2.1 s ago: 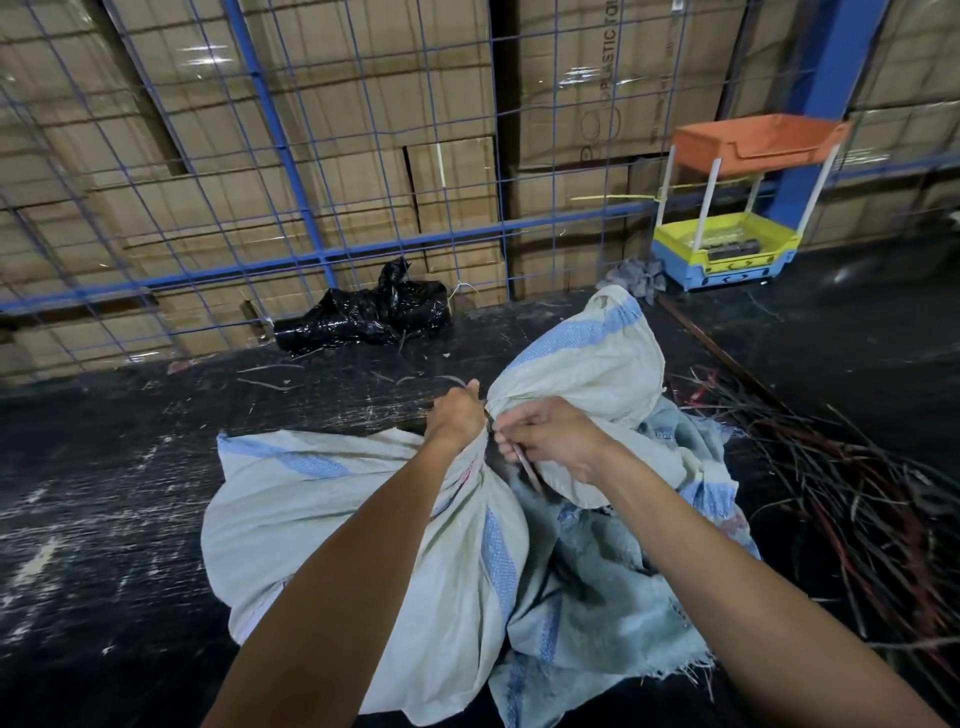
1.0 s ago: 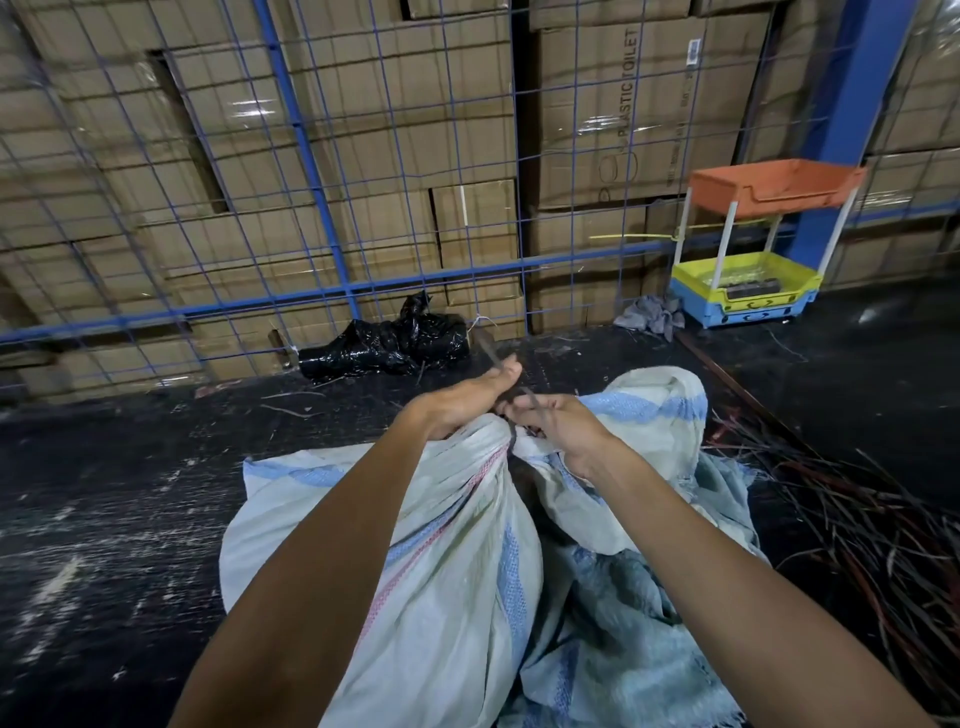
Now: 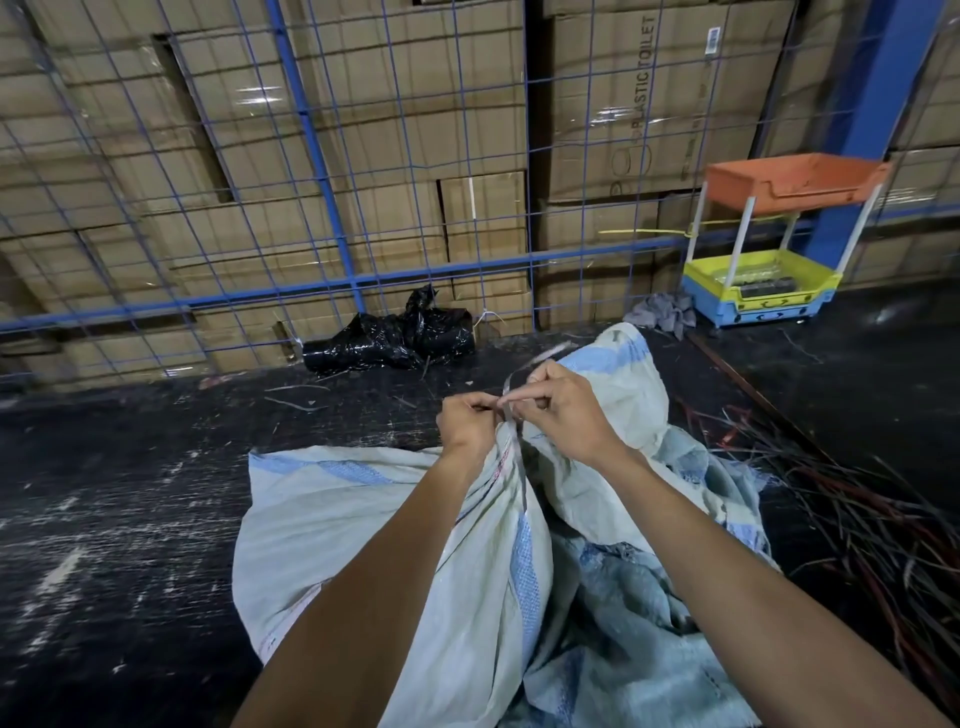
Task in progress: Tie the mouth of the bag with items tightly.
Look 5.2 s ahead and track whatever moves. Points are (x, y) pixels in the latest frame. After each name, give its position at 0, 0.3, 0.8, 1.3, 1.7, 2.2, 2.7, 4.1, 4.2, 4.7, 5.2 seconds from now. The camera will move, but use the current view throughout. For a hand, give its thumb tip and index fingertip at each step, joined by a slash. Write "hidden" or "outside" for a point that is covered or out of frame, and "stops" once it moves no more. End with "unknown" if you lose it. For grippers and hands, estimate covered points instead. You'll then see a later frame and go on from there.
white woven sack with blue stripes: (465, 533) (477, 536) (478, 538) (494, 538) (496, 537) (494, 536) (486, 544) (422, 582) (380, 566) outside outside
thin grey tying strip: (511, 405) (512, 423) (513, 420) (512, 404) (514, 413) (522, 410) (520, 410) (498, 407) (472, 401) (144, 328) hidden
left hand: (500, 411)/(506, 409) (509, 414)/(516, 408) (505, 410)/(511, 409) (510, 407)/(510, 404) (507, 409)/(509, 403) (502, 404)/(513, 400) (515, 408)/(512, 407) (493, 392)/(476, 406) (481, 409)/(457, 394) (215, 307)/(185, 304) (79, 377)/(74, 388)
right hand: (513, 405)/(502, 396) (516, 399)/(511, 406) (519, 392)/(512, 401) (514, 391)/(528, 387) (513, 406)/(513, 407) (523, 395)/(516, 403) (518, 392)/(513, 400) (509, 425)/(505, 440) (492, 420)/(483, 405) (286, 395)/(292, 389) (161, 464)/(174, 449)

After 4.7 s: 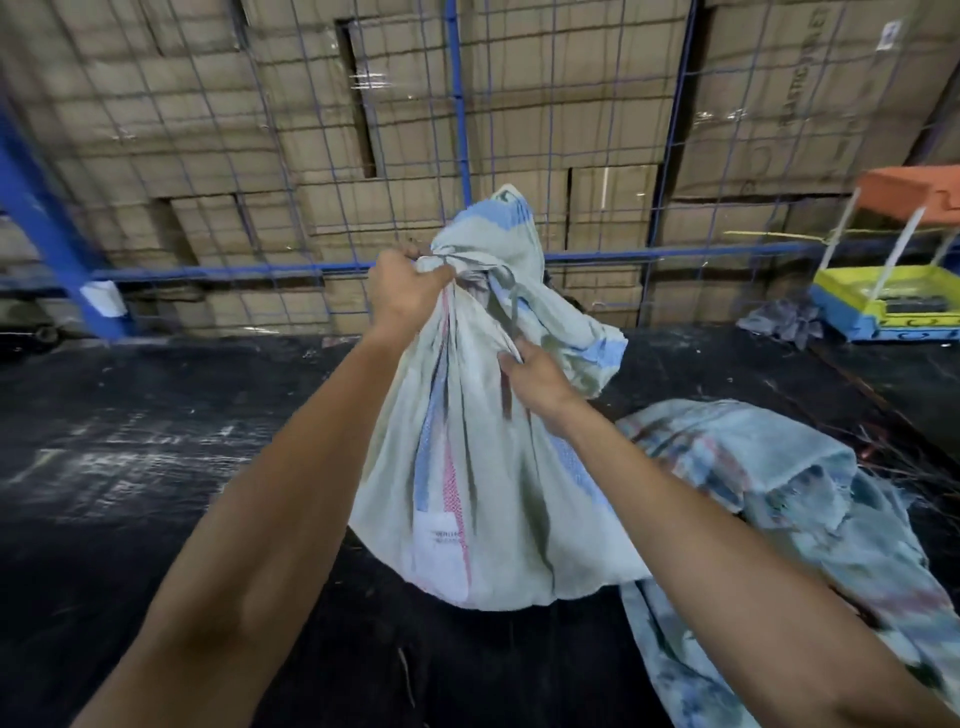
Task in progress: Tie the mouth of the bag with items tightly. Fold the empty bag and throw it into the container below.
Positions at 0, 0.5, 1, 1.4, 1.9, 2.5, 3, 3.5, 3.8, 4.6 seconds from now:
white woven sack with blue stripes: (483, 435) (388, 496) (385, 585) (404, 558) (386, 524) (362, 510) stops
frayed light blue striped sack: (780, 503) (780, 503) (780, 503) (754, 544) (733, 552) (747, 547) (803, 495) (790, 495) (773, 485) (696, 439)
thin grey tying strip: (453, 278) hidden hidden hidden (602, 438) (602, 438) (602, 438) (602, 438) (602, 438) hidden
left hand: (455, 268)/(428, 263) (345, 316)/(330, 326) (346, 479)/(343, 460) (443, 450)/(417, 423) (571, 467)/(544, 444) (713, 433)/(705, 422) (780, 363)/(772, 338) (710, 326)/(715, 326) (722, 303)/(715, 283) (570, 270)/(507, 280)
right hand: (501, 352)/(495, 348) (394, 398)/(393, 388) (410, 544)/(430, 542) (638, 514)/(633, 519) (803, 560)/(839, 556) (804, 462)/(791, 464) (836, 271)/(829, 284) (827, 278)/(833, 279) (796, 262)/(771, 249) (760, 261)/(750, 274)

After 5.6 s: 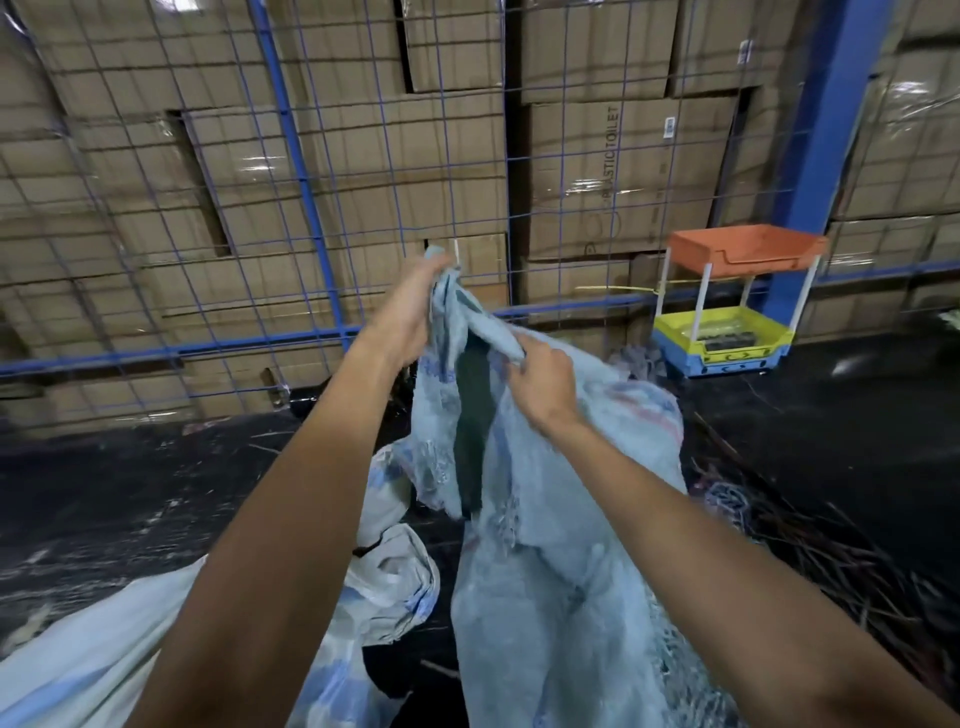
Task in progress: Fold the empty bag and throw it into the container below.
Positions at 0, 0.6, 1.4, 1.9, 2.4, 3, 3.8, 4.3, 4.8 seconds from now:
frayed light blue striped sack: (547, 503) (559, 491) (530, 406) (508, 420) (546, 414) (561, 441) (546, 389) (499, 381) (490, 373)
left hand: (465, 263)/(463, 273) (445, 282)/(449, 283) (453, 245)/(451, 254) (465, 205)/(434, 179) (424, 292)/(436, 294) (493, 320)/(469, 257) (446, 272)/(452, 257) (415, 216)/(439, 218) (393, 191)/(417, 208)
right hand: (502, 356)/(506, 344) (546, 336)/(531, 303) (537, 217)/(556, 188) (487, 276)/(488, 278) (530, 277)/(578, 261) (545, 278)/(549, 273) (628, 231)/(633, 236) (541, 199)/(531, 208) (532, 200)/(514, 201)

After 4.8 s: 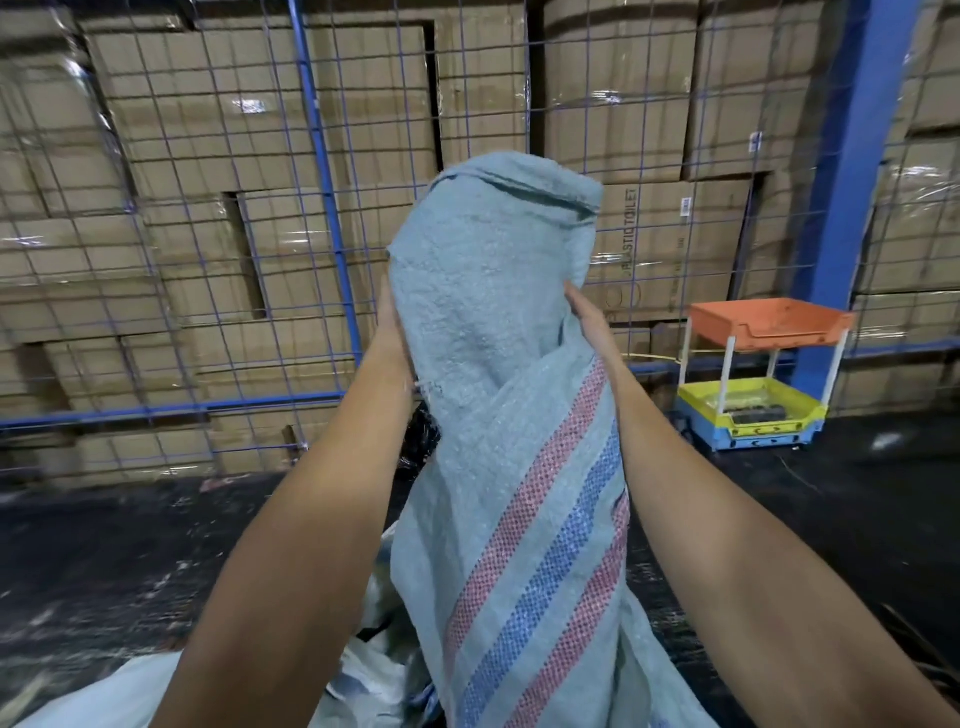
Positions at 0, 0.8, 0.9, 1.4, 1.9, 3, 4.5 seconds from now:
frayed light blue striped sack: (513, 458) (525, 522) (524, 523) (532, 533) (519, 571) (520, 577) (566, 593)
left hand: (425, 281)/(447, 298) (503, 319)/(504, 328) (495, 333)/(502, 336) (522, 325)/(470, 260) (493, 430)/(478, 409) (504, 462)/(510, 412) (512, 513)/(544, 436)
right hand: (557, 290)/(539, 288) (525, 337)/(516, 348) (516, 330)/(522, 344) (554, 339)/(552, 361) (525, 344)/(532, 330) (552, 398)/(542, 420) (560, 456)/(548, 453)

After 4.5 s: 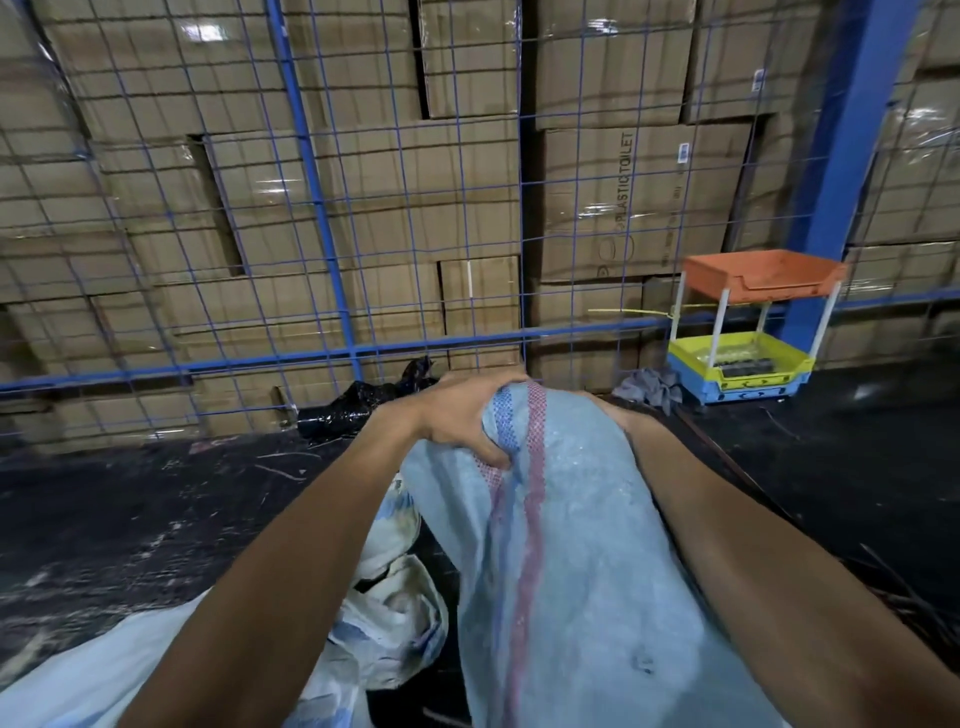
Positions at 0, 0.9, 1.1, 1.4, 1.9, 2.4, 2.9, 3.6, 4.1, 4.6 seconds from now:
frayed light blue striped sack: (562, 540) (499, 449) (486, 477) (508, 488) (545, 507) (592, 538) outside outside outside outside
left hand: (509, 465)/(540, 388) (455, 427)/(452, 410) (439, 451)/(462, 442) (473, 407)/(457, 402) (512, 408)/(483, 398) (548, 474)/(506, 455) (547, 673)/(605, 690) outside outside outside
right hand: (556, 408)/(543, 406) (529, 388)/(554, 353) (533, 385)/(521, 371) (531, 372)/(542, 367) (575, 421)/(543, 443) (655, 495)/(652, 474) outside/(765, 658) outside outside outside

